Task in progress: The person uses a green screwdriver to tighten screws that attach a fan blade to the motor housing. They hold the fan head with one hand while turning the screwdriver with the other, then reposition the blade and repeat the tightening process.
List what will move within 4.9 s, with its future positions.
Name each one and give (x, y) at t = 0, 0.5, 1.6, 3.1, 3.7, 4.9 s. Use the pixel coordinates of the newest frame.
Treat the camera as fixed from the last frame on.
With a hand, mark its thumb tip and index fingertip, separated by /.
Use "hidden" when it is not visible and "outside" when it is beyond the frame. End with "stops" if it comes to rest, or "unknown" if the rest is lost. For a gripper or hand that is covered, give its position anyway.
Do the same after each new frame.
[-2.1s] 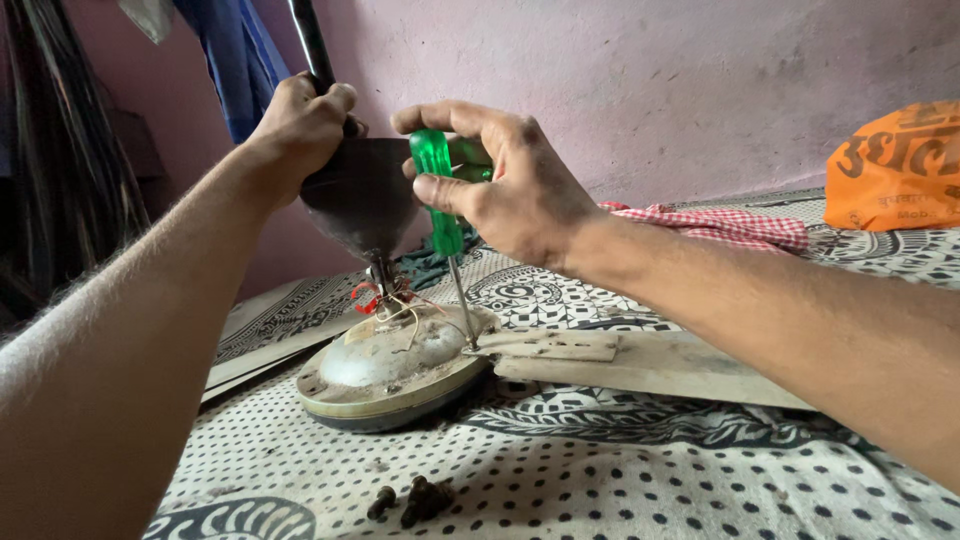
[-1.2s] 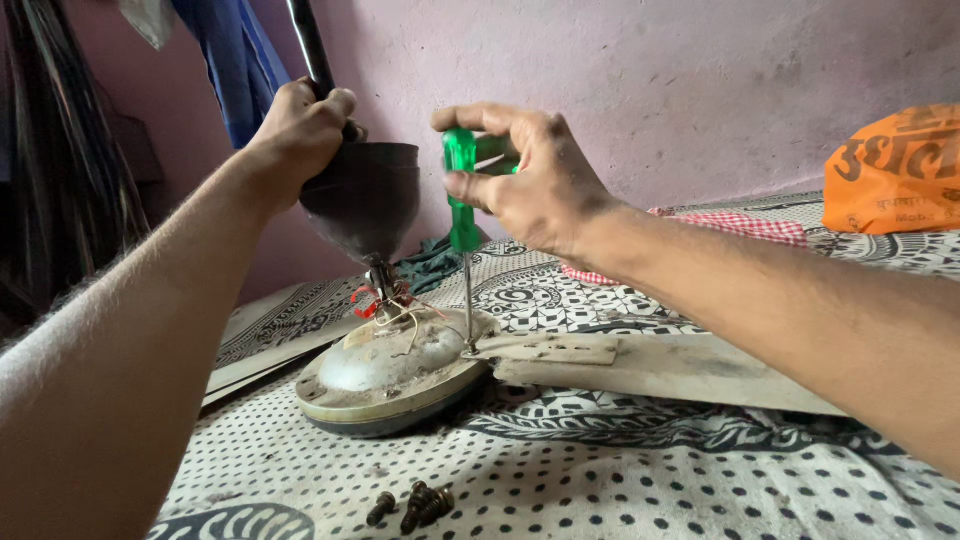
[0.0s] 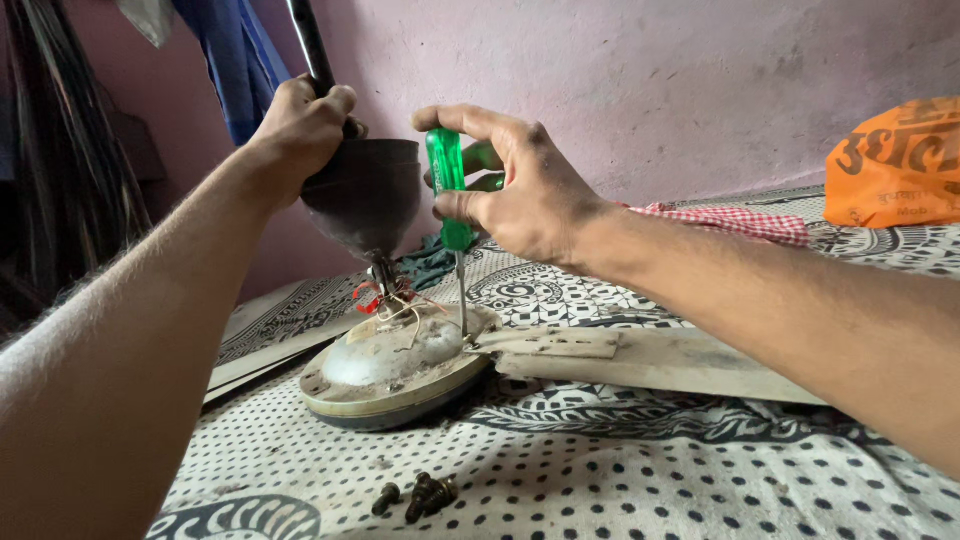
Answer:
right hand: (437, 207)/(414, 129) (464, 189)/(442, 109) (428, 192)/(424, 132) (451, 185)/(454, 130) (439, 219)/(415, 125) (435, 192)/(403, 116)

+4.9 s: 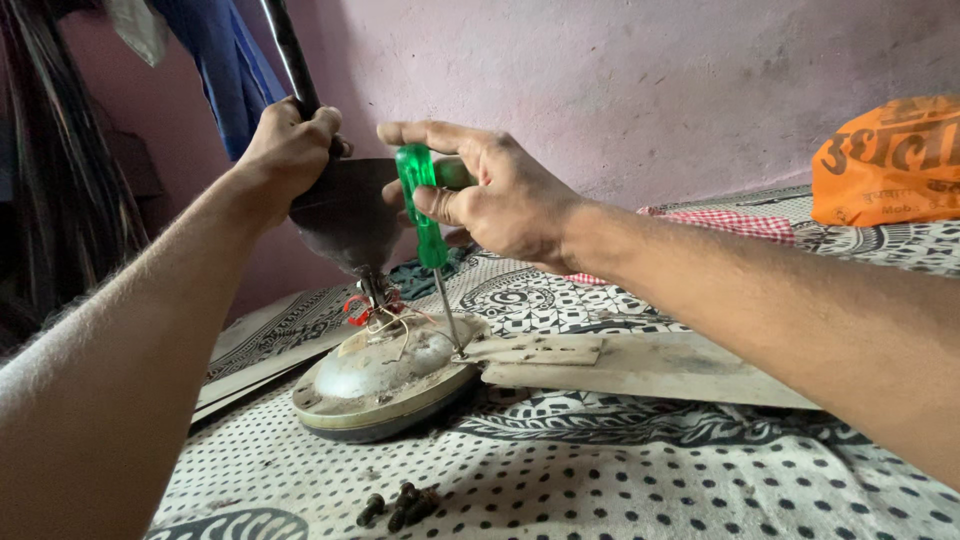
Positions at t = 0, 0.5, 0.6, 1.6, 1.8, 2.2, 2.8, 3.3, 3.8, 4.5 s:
green-handled screwdriver: (430, 246) (441, 249) (436, 250) (445, 245) (439, 242) (445, 241) (438, 246) (443, 246) (445, 262) (488, 224)
right hand: (419, 204)/(385, 131) (415, 197)/(389, 152) (412, 193)/(392, 145) (429, 200)/(430, 138) (414, 214)/(421, 151) (428, 207)/(415, 142) (415, 214)/(415, 122) (422, 208)/(408, 142) (415, 240)/(390, 195) (469, 207)/(443, 169)

